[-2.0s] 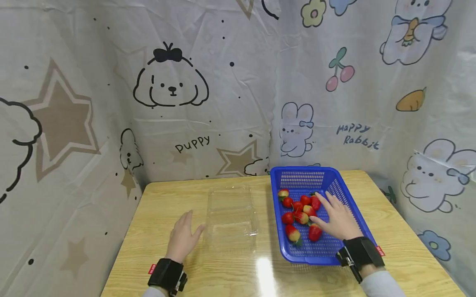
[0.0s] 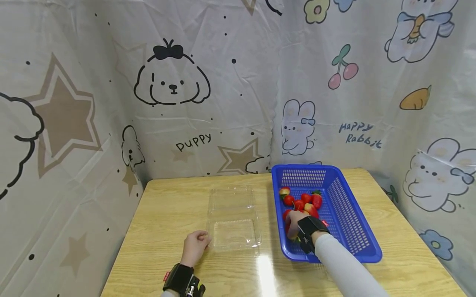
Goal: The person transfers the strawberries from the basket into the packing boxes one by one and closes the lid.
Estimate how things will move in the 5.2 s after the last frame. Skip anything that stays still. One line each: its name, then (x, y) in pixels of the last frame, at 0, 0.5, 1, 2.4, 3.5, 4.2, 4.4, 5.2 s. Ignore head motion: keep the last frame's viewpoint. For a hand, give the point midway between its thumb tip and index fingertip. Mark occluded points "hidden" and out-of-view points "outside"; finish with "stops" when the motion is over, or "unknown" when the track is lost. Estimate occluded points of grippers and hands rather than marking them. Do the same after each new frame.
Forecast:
large red and yellow strawberry: (292, 233) (295, 229) (294, 206) (225, 222) (233, 233) stops
right hand: (282, 229) (285, 225) (282, 204) (217, 219) (226, 230) (227, 220) (231, 203) (274, 174)

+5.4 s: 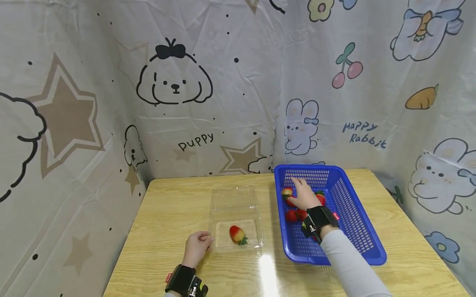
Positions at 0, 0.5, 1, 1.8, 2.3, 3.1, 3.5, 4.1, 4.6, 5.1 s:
small red strawberry: (292, 216) (290, 216) (290, 216) (296, 213) (283, 190) (230, 206) (221, 225) (224, 237) (224, 238) (225, 241)
right hand: (283, 186) (283, 214) (283, 216) (289, 212) (274, 189) (224, 205) (215, 223) (217, 236) (219, 236) (221, 228)

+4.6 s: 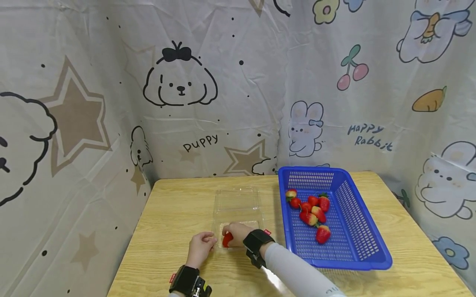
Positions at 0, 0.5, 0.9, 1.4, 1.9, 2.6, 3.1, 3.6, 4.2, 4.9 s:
small red strawberry with thin stem: (306, 208) (306, 208) hidden hidden hidden (310, 207) (311, 209) (308, 194) (264, 183) (229, 216)
right hand: (222, 237) (225, 229) (243, 189) (280, 178) (291, 203) (300, 207) (303, 208) (300, 197) (257, 183) (222, 216)

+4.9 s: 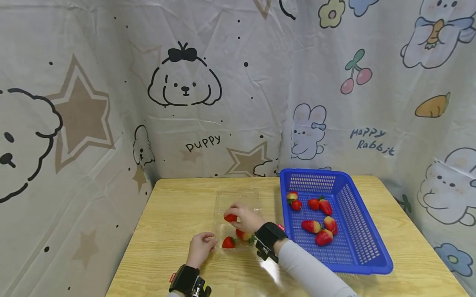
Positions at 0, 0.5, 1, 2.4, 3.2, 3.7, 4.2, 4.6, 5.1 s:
small red strawberry with thin stem: (231, 217) (233, 229) stops
small red strawberry: (296, 205) (296, 205) (296, 205) hidden hidden (294, 208) (297, 210) (301, 206) (292, 184)
right hand: (224, 217) (226, 229) (228, 233) (258, 181) (285, 192) (283, 204) (287, 207) (293, 205) (282, 182)

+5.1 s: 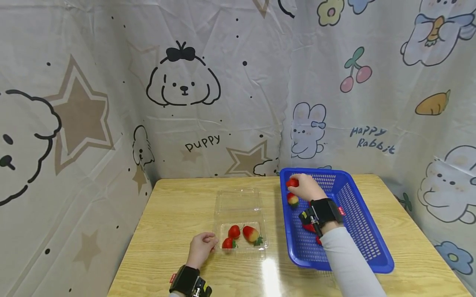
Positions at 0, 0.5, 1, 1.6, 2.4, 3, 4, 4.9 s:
small red strawberry: (292, 183) (255, 187) (230, 221) (232, 236) (237, 239) stops
right hand: (282, 182) (246, 186) (223, 219) (225, 233) (231, 238) (250, 205) (298, 213) (299, 225)

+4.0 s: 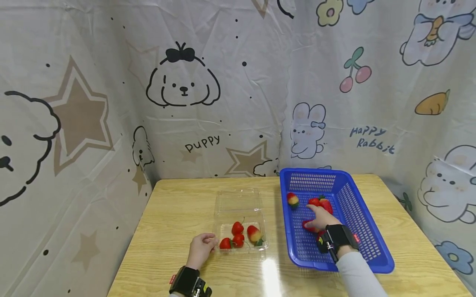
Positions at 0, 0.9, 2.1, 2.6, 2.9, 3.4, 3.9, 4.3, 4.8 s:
large red and yellow strawberry: (309, 225) (307, 226) (266, 188) (242, 207) (241, 222) (243, 229) (243, 233) stops
right hand: (298, 213) (299, 225) (256, 187) (234, 205) (233, 220) (236, 228) (237, 231) (237, 231) (240, 205)

